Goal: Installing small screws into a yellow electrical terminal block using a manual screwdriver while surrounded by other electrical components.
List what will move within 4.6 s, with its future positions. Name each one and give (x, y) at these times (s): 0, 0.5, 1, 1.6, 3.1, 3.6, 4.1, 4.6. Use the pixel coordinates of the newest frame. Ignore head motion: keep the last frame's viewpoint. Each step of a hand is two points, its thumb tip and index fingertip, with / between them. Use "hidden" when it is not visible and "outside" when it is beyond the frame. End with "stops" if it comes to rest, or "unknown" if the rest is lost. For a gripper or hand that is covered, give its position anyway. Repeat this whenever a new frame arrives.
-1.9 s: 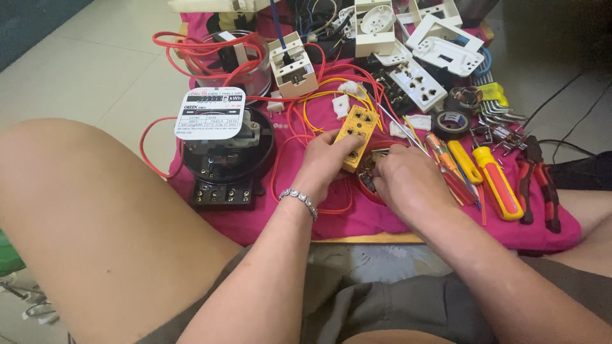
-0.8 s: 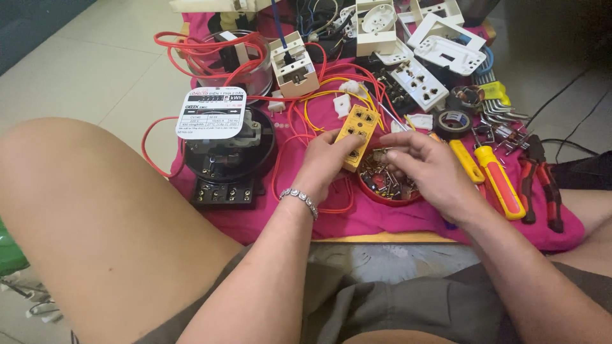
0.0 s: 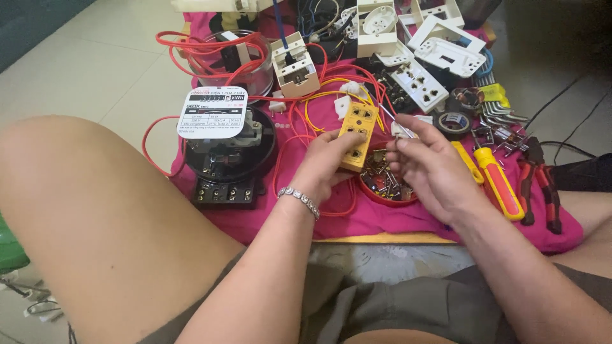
yellow socket terminal block: (357, 136) (353, 134) (357, 130) (365, 126) (365, 130) (360, 125) (352, 126) (338, 124)
long red-handled screwdriver: (402, 127) (402, 127) (402, 127) (402, 127) (402, 127) (402, 127) (402, 127) (440, 165)
small metal screw: (396, 140) (395, 132) (379, 139) (372, 140) hidden hidden hidden hidden
left hand: (361, 136)/(344, 133) (362, 131)/(343, 131) (357, 119)/(343, 126) (365, 120)/(351, 117) (364, 117)/(352, 119) (355, 114)/(343, 120) (364, 133)/(341, 121) (338, 127)/(341, 124)
right hand: (401, 142)/(397, 118) (404, 136)/(401, 125) (384, 142)/(385, 133) (375, 150)/(379, 140) (365, 136)/(383, 138) (366, 140)/(378, 132) (362, 144)/(371, 136) (450, 183)/(451, 173)

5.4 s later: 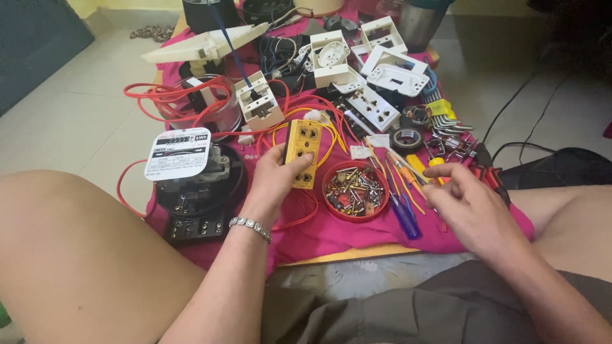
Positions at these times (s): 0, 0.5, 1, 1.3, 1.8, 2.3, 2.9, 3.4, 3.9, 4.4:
yellow socket terminal block: (302, 153) (305, 151) (308, 147) (308, 146) (311, 147) (313, 146) (315, 146) (311, 141) (333, 161) (345, 146)
long red-handled screwdriver: (429, 186) (395, 196) (392, 204) (391, 205) (392, 208) (387, 214) (392, 223) (386, 216) (369, 163) (373, 152)
left hand: (306, 160)/(300, 148) (309, 162)/(301, 148) (308, 168)/(298, 146) (308, 167)/(296, 145) (309, 168)/(298, 144) (313, 169)/(299, 141) (313, 170)/(303, 143) (311, 164)/(300, 140) (328, 148)/(320, 144) (332, 150)/(319, 151)
right hand: (431, 191)/(429, 177) (406, 213)/(398, 195) (407, 202)/(395, 216) (397, 213)/(397, 211) (404, 213)/(398, 217) (397, 221)/(380, 200) (401, 218)/(375, 201) (405, 204)/(365, 205) (348, 159)/(361, 165) (346, 142)/(367, 150)

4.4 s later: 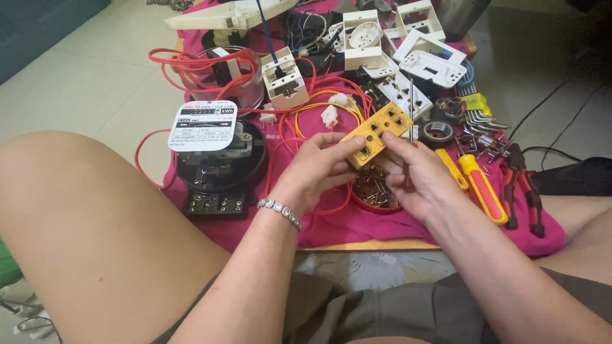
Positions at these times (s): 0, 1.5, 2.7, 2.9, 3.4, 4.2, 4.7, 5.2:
yellow socket terminal block: (377, 135) (344, 107) (348, 112) (350, 111) (352, 111) (350, 119) (353, 123) (352, 127)
long red-handled screwdriver: (411, 143) (413, 199) (417, 197) (419, 208) (425, 210) (420, 209) (418, 202) (412, 187)
left hand: (364, 137)/(345, 138) (337, 140)/(326, 112) (339, 145)/(329, 117) (342, 143)/(331, 115) (343, 142)/(333, 113) (341, 147)/(328, 119) (343, 150)/(334, 123) (347, 153)/(338, 126)
right hand: (380, 130)/(400, 140) (422, 230)/(415, 200) (433, 224)/(432, 205) (452, 209)/(423, 214) (454, 211)/(444, 227) (418, 236)/(422, 220) (409, 188)/(391, 202) (400, 181)/(396, 188)

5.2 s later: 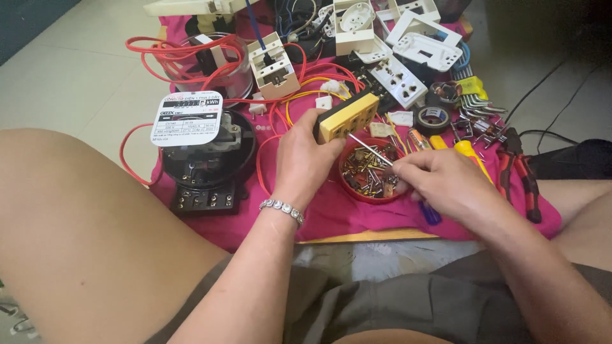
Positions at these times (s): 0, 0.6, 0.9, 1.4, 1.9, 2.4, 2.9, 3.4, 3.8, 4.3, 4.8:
yellow socket terminal block: (347, 117) (355, 120) (360, 123) (335, 109) stops
long red-handled screwdriver: (411, 178) (406, 169) (401, 161) (419, 169) (423, 170) (431, 172) (445, 165) (444, 166) (427, 172) (428, 170) (420, 172)
small metal screw: hidden hidden hidden (388, 123) (393, 134) (395, 139) hidden hidden hidden hidden hidden
left hand: (343, 144)/(333, 116) (356, 149)/(340, 122) (358, 152)/(347, 126) (338, 130)/(318, 122) (341, 129)/(319, 125) (342, 131)/(320, 126) (337, 133)/(329, 128) (336, 134)/(329, 129) (337, 135)/(328, 129) stops
right hand: (399, 172)/(395, 179) (372, 132)/(375, 147) (364, 140)/(369, 143) (389, 132)/(387, 135) (398, 134)/(390, 137) (405, 143)/(402, 144) (417, 167)/(409, 164) (416, 171)/(407, 161) (407, 177)/(393, 177) (408, 178)/(393, 175) (392, 187)/(390, 181)

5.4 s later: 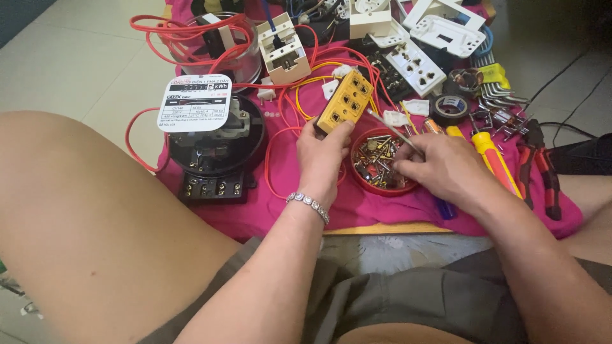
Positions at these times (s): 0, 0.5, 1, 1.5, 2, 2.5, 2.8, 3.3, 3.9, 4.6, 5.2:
long red-handled screwdriver: (430, 161) (435, 163) (427, 161) (450, 155) (456, 153) (445, 160) (462, 146) (462, 148) (450, 158) (440, 167) (464, 175)
right hand: (402, 173)/(399, 169) (409, 178)/(409, 176) (395, 173)/(396, 168) (427, 163)/(428, 164) (427, 160)/(427, 157) (424, 166)/(421, 165) (432, 148)/(436, 146) (432, 153)/(437, 152) (426, 166)/(425, 168) (420, 175)/(426, 175) (432, 153)/(427, 162)

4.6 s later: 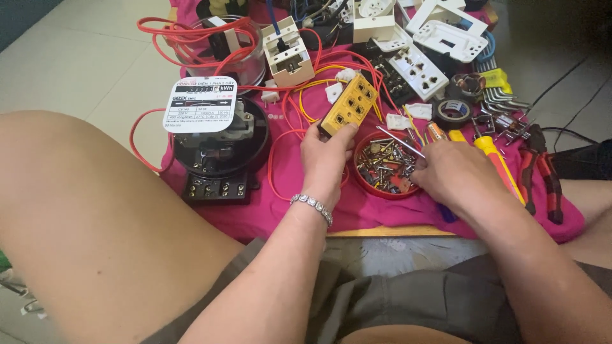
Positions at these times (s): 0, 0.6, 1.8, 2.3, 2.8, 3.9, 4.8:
long red-handled screwdriver: (440, 170) (464, 178) (452, 165) (456, 159) (459, 159) (449, 151) (434, 154)
right hand: (420, 178)/(426, 178) (432, 156)/(428, 165) (425, 167)/(414, 162) (438, 161)/(420, 164) (441, 161)/(421, 161) (432, 158)/(417, 157) (424, 162)/(419, 161)

